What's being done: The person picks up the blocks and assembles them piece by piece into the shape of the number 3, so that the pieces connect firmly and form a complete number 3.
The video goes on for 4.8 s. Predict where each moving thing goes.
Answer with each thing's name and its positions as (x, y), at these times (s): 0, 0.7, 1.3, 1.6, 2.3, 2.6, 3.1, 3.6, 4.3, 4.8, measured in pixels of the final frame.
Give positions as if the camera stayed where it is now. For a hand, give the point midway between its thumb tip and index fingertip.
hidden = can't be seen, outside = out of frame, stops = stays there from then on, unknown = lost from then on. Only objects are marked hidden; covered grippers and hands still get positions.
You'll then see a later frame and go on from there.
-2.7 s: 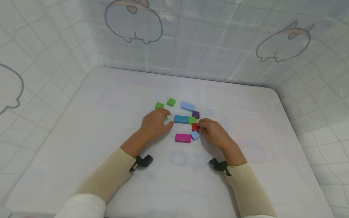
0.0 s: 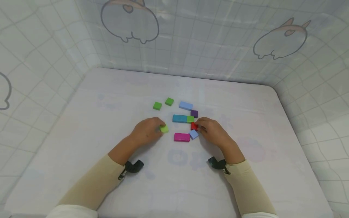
lime square block: (164, 129) (167, 134) (169, 135) stops
left hand: (158, 131) (162, 136) (163, 137) (163, 137) (164, 138) (164, 138) (165, 137) (167, 136) (168, 116) (179, 108)

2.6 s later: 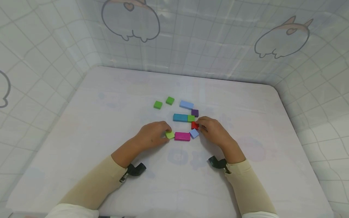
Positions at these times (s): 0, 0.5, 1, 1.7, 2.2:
left hand: (164, 137) (166, 136) (167, 135) (169, 115) (179, 107)

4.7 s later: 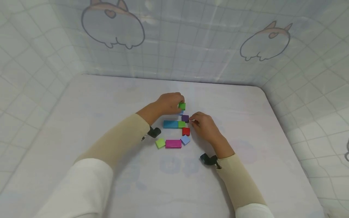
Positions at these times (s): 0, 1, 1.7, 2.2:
left hand: (177, 107) (185, 108) (179, 108) (177, 108)

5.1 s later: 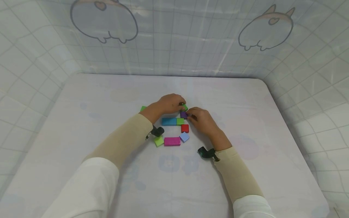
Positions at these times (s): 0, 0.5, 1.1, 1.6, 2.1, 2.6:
left hand: (180, 108) (181, 107) (180, 107) (180, 102) (161, 94) (157, 102)

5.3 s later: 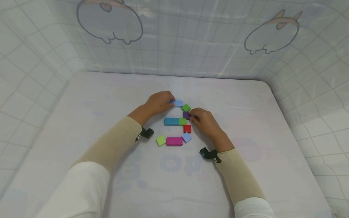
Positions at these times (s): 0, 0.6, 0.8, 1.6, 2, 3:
green square block: hidden hidden hidden (148, 111) (147, 109) (156, 106)
left hand: (170, 104) (170, 104) (171, 103) (146, 105) (141, 109) (151, 106)

